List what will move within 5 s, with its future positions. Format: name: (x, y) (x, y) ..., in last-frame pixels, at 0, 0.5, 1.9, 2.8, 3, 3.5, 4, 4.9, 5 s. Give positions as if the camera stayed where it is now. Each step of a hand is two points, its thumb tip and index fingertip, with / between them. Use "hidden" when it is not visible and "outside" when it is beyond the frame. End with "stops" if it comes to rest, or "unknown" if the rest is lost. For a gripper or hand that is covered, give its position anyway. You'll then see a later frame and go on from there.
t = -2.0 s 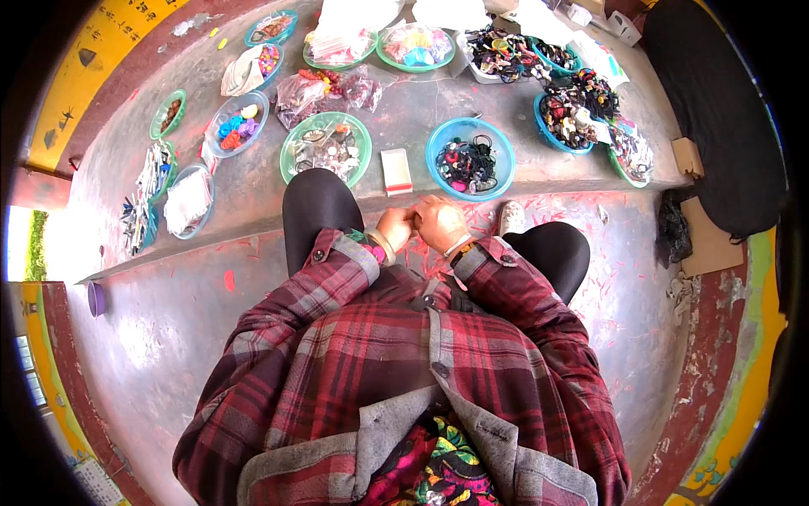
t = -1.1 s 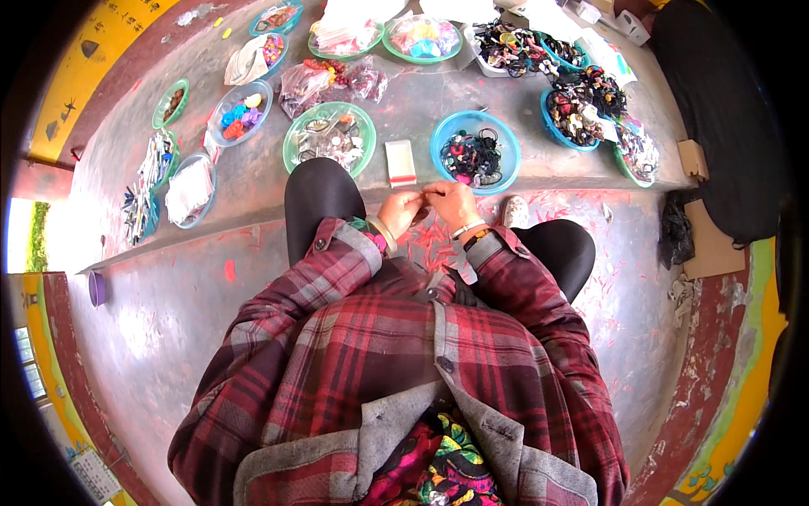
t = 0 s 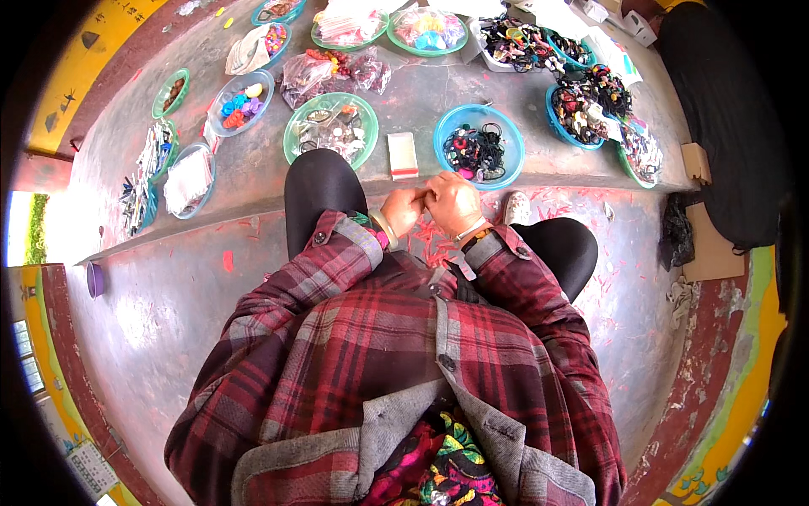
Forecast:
black hair tie in a small clear bag: (422, 205) (424, 199) (413, 193) (407, 180) stops
left hand: (425, 200)/(431, 197) (426, 190)/(434, 190) (409, 175)/(418, 173) (399, 166)/(409, 165) stops
right hand: (432, 192)/(434, 191) (435, 184)/(433, 183) (455, 174)/(453, 175) (444, 204)/(445, 202) (442, 214)/(439, 194) (451, 176)/(443, 177) (454, 224)/(466, 210) (451, 175)/(434, 180) (450, 176)/(433, 181)

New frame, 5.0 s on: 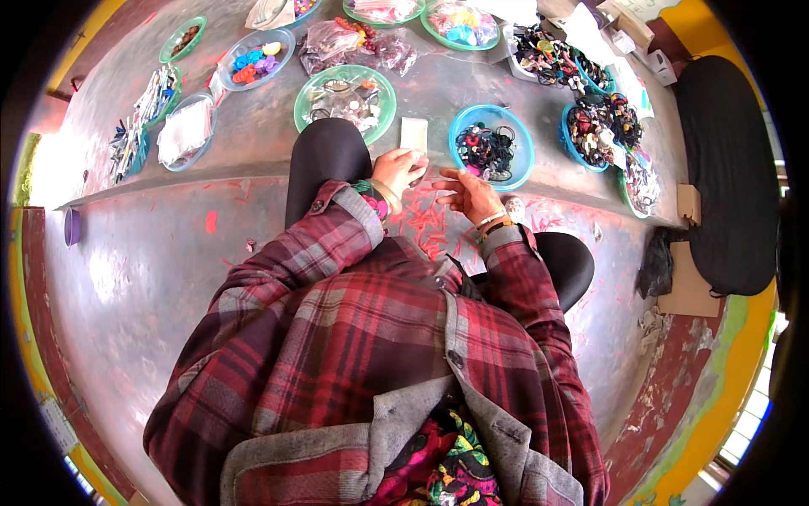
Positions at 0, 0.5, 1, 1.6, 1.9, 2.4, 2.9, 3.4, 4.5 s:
black hair tie in a small clear bag: (418, 168) (415, 177) (431, 185) (463, 199) (472, 203) (468, 202) (465, 208) stops
left hand: (413, 153)/(422, 155) (408, 157)/(419, 158) (426, 155)/(437, 159) (446, 163)/(462, 166) (454, 165)/(468, 169) (453, 168)/(465, 170) (459, 179)/(467, 175) stops
right hand: (463, 171)/(443, 172) (631, 259)/(628, 242) (604, 260)/(600, 249) (477, 187)/(479, 183) (488, 190)/(489, 186) (484, 190)/(481, 185) (484, 195)/(481, 191) (484, 197)/(483, 188) (488, 199)/(483, 196)

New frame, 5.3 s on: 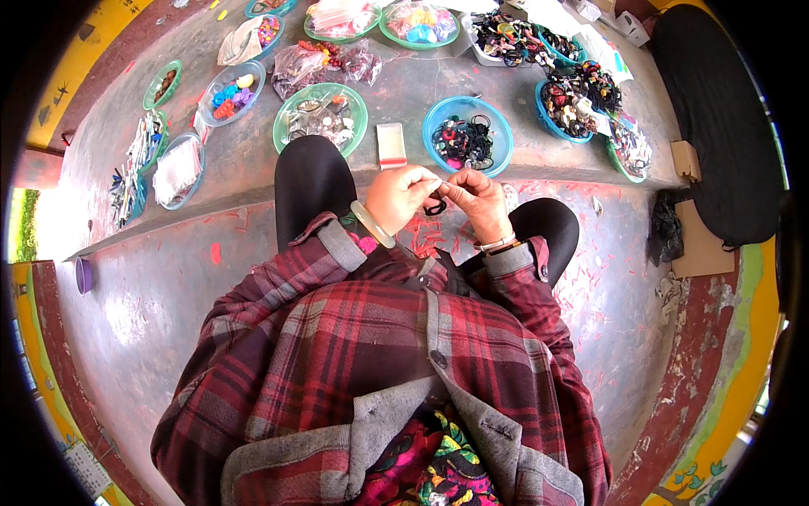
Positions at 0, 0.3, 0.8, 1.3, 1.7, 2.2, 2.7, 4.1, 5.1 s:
left hand: (433, 183)/(439, 184) (430, 178)/(435, 179) (432, 189)/(430, 192) (422, 177)/(428, 179) (420, 172)/(427, 176) (432, 181)/(436, 178) (429, 187)/(435, 189) (287, 140)/(293, 141) (403, 141)/(402, 149)
right hand: (444, 190)/(447, 187) (453, 186)/(451, 185) (437, 200)/(440, 197) (449, 193)/(450, 193) (459, 184)/(458, 183) (448, 189)/(445, 186) (452, 191)/(449, 190) (458, 174)/(452, 181) (440, 197)/(432, 204)

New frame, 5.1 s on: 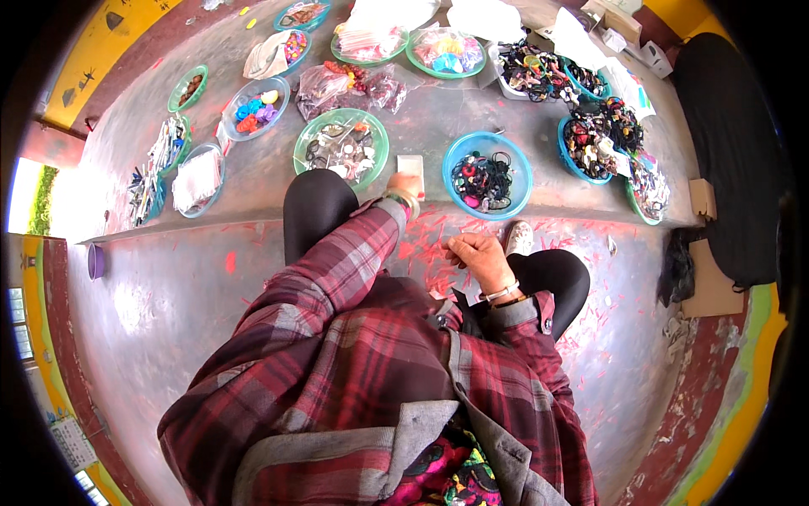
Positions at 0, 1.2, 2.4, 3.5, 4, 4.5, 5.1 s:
stack of clear plastic bags with red strips: (410, 173) (448, 180) (440, 229) (448, 240) (445, 251) (440, 242) (413, 190)
single clear plastic bag with red strip: hidden hidden hidden hidden (456, 235) (461, 233) (477, 214)
left hand: (422, 175)/(421, 183) (444, 187)/(449, 182) (438, 227)/(444, 221) (444, 265)/(459, 227) (445, 266)/(460, 232) (438, 249)/(449, 229) (412, 191)/(411, 189)
right hand: (453, 242)/(445, 248) (483, 216)/(478, 216) (465, 225)/(468, 224) (470, 228)/(473, 222) (479, 223)/(481, 219) (502, 214)/(500, 212) (508, 215)/(504, 216)

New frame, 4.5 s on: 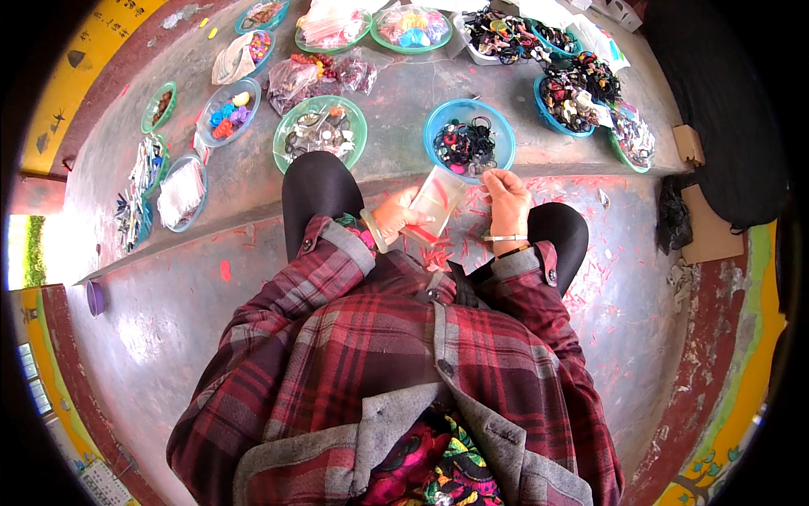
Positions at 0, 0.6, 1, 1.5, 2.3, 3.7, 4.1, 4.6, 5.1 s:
stack of clear plastic bags with red strips: (431, 209) (398, 166) (387, 151) stops
single clear plastic bag with red strip: (451, 197) (465, 177) (464, 170) (430, 163) (438, 190) (433, 171) (447, 179) (427, 170) (438, 181)
left hand: (430, 218)/(439, 196) (397, 167)/(395, 166) (420, 170)/(423, 163) (419, 167)/(428, 166) (428, 182)/(438, 186) (423, 178)/(430, 181) (425, 181)/(433, 176) (426, 177)/(444, 177) (430, 189)/(437, 194)
right hand: (490, 173)/(488, 171) (496, 173)/(492, 175) (498, 173)/(493, 172) (456, 184)/(452, 182) (455, 186)/(452, 188) (445, 196)/(440, 198) (461, 191)/(458, 182) (447, 203)/(442, 187) (451, 201)/(447, 200)

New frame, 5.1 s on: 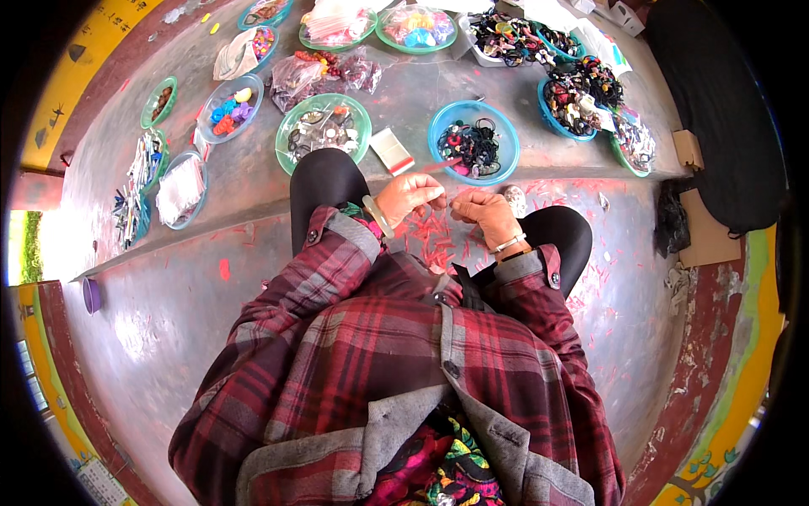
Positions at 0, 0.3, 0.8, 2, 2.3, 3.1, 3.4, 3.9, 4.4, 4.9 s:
right hand: (458, 203)/(453, 201) (456, 196)/(454, 195) (457, 198)/(460, 198) (444, 213)/(450, 214) (457, 198)/(462, 201) (458, 196)/(461, 198) (456, 195)/(463, 198) (454, 198)/(453, 201) (455, 197)/(457, 199) (463, 197)/(468, 197)

